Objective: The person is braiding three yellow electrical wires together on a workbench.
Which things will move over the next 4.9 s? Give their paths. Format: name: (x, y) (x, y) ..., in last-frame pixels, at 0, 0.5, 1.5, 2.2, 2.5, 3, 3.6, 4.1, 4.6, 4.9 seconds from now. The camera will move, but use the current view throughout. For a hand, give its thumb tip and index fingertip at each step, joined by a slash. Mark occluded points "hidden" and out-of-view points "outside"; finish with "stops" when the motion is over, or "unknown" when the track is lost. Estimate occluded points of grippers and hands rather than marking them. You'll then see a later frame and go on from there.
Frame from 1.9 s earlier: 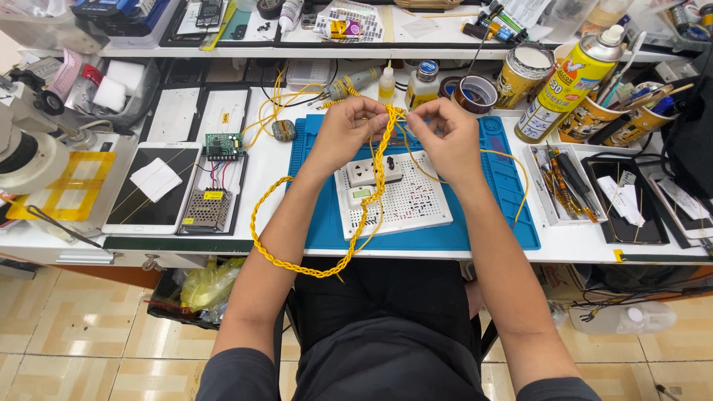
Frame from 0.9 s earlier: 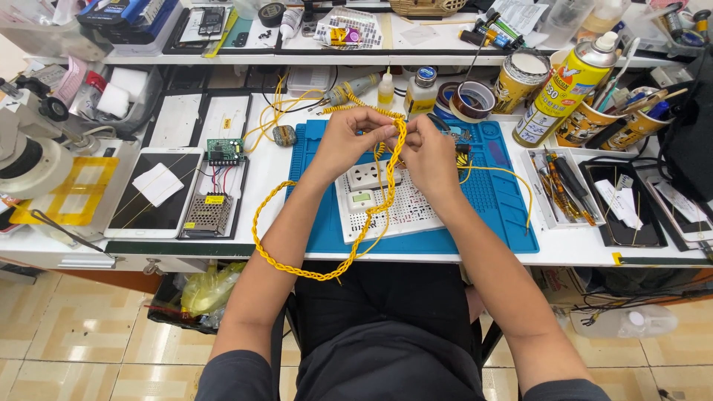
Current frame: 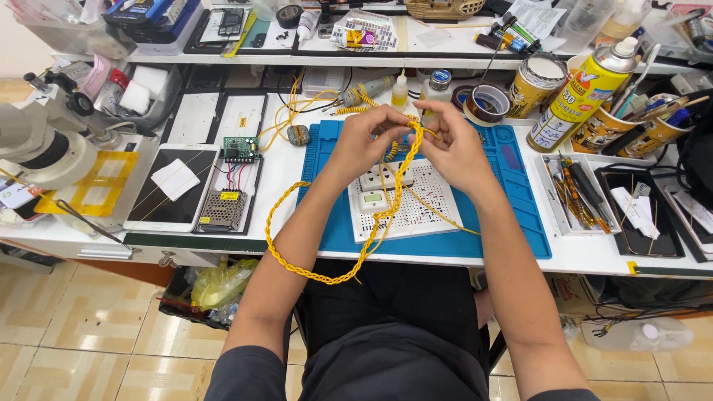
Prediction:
braided yellow wires: (393, 209) (382, 199) (407, 218) (419, 213) (414, 210) (435, 185) (429, 210) (420, 208) (420, 206) (415, 203)
left hand: (407, 128)/(411, 122) (408, 132)/(412, 104) (409, 140)/(408, 135) (414, 146)/(410, 121) (413, 149)/(404, 130) (320, 71)/(309, 99) (416, 150)/(413, 136) (413, 145)/(409, 139) (410, 134)/(405, 128) (411, 135)/(400, 128)
right hand: (415, 136)/(419, 105) (421, 126)/(412, 111) (416, 129)/(411, 124) (411, 134)/(415, 125) (415, 130)/(420, 121) (467, 98)/(476, 96) (421, 124)/(423, 119) (414, 132)/(416, 124) (421, 129)/(419, 111) (417, 130)/(417, 123)

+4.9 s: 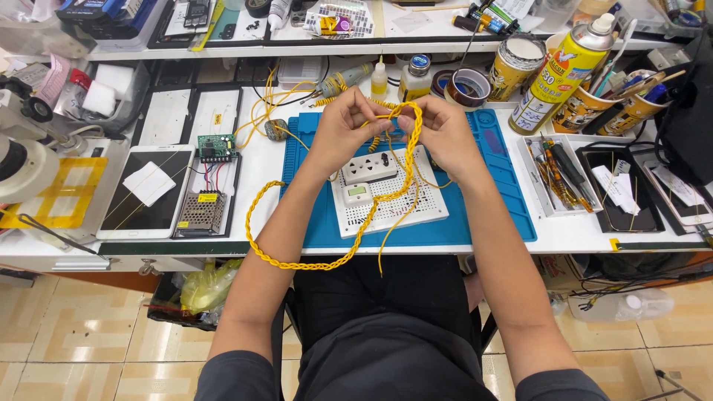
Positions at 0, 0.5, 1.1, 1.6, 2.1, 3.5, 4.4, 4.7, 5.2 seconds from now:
left hand: (392, 124)/(380, 116) (389, 130)/(385, 121) (378, 120)/(377, 121) (387, 136)/(384, 109) (385, 121)/(387, 111) (391, 122)/(394, 114) (382, 116)/(391, 106) (382, 113)/(390, 109) (386, 115)/(394, 104)
right hand: (398, 118)/(398, 111) (394, 122)/(391, 118) (391, 118)/(393, 118) (390, 121)/(391, 130) (403, 122)/(395, 89) (388, 123)/(390, 125) (394, 119)/(394, 115) stops

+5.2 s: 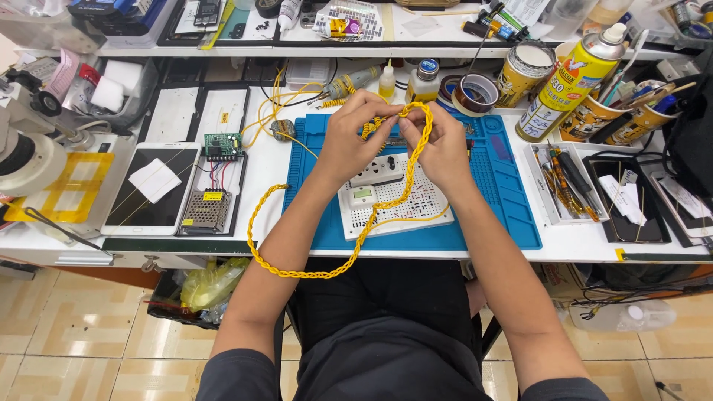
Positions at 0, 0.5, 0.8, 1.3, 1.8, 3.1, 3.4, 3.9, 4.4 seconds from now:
left hand: (395, 118)/(404, 107) (387, 114)/(402, 111) (397, 117)/(409, 111) (401, 133)/(400, 115) (397, 127)/(391, 108) (394, 116)/(396, 113) stops

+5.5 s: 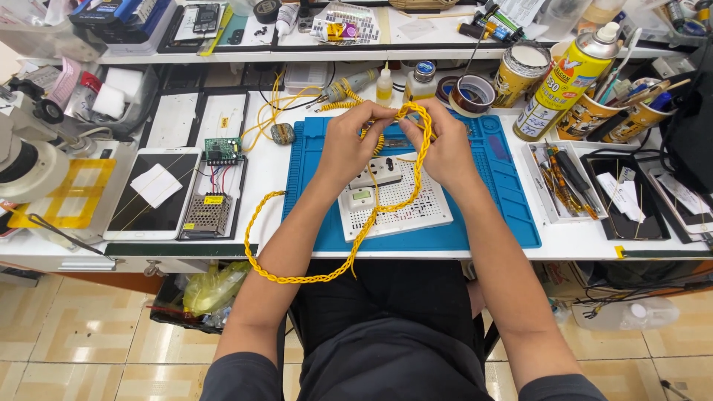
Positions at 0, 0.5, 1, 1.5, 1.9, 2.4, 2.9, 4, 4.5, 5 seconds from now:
braided yellow wires: (405, 203) (402, 204) (407, 201) (415, 196) (419, 199) (420, 201) (421, 204) (410, 198) (410, 201) (401, 193)
left hand: (389, 121)/(399, 112) (391, 123)/(396, 116) (397, 126)/(403, 111) (409, 137)/(412, 122) (409, 142)/(415, 134) (387, 114)/(391, 102) (391, 120)/(394, 116) (391, 116)/(394, 108) (391, 119)/(396, 110) (376, 106)/(377, 99)
right hand: (403, 121)/(405, 106) (404, 123)/(408, 113) (411, 115)/(413, 116) (417, 109)/(416, 111) (406, 112)/(410, 110) (408, 120)/(414, 112) (404, 130)/(405, 116) (399, 124)/(405, 115) (398, 121)/(403, 117) (405, 122)/(403, 119)

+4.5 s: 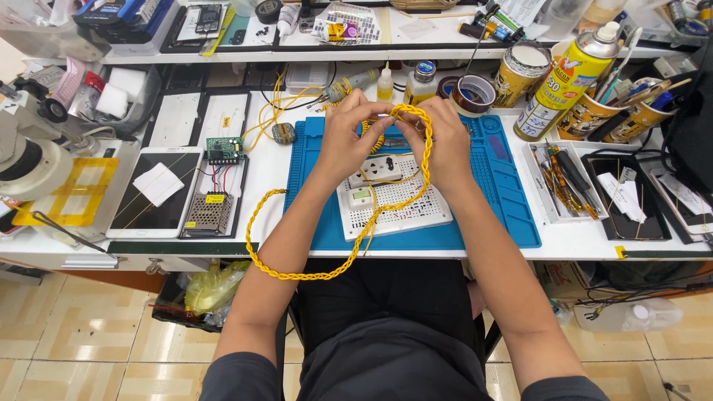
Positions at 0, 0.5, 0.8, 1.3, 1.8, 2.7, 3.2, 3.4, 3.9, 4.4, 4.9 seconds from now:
braided yellow wires: (410, 200) (400, 192) (396, 186) (366, 167) (400, 178) (415, 198) (410, 198) (410, 198) (407, 195) stops
left hand: (391, 118)/(396, 109) (376, 105)/(376, 99) (369, 98)/(368, 92) (328, 84)/(326, 77) (380, 102)/(385, 94) (398, 124)/(407, 114) (395, 129)/(409, 105) (394, 128)/(409, 106) (387, 120)/(404, 95) (395, 123)/(397, 101) (395, 119)/(391, 100)
right hand: (398, 121)/(403, 116) (405, 121)/(403, 119) (399, 123)/(391, 126) (377, 170)/(361, 183) (422, 103)/(418, 97) (398, 135)/(405, 117) (402, 130)/(409, 119) (400, 129)/(408, 120) (401, 118)/(400, 116) (405, 115)/(405, 109) (407, 115)/(406, 110)

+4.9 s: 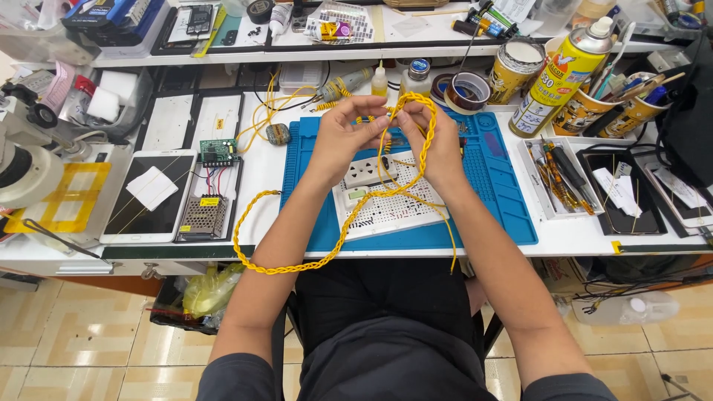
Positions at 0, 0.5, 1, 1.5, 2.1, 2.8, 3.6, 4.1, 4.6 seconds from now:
braided yellow wires: (400, 189) (400, 191) (403, 194) (418, 172) (429, 186) (419, 194) (432, 207) (434, 209) (432, 199)
left hand: (388, 118)/(384, 99) (393, 127)/(385, 113) (387, 131)/(372, 125) (366, 105)/(359, 109) (380, 236)/(353, 197) (306, 307)/(309, 297) (387, 274)/(392, 269) (368, 295)/(372, 286) (395, 129)/(393, 101)
right hand: (400, 113)/(400, 108) (399, 119)/(399, 113) (388, 128)/(390, 115) (436, 90)/(434, 89) (464, 83)/(459, 88) (486, 74)/(478, 78) (417, 109)/(409, 112) (393, 123)/(388, 125) (397, 116)/(399, 112)

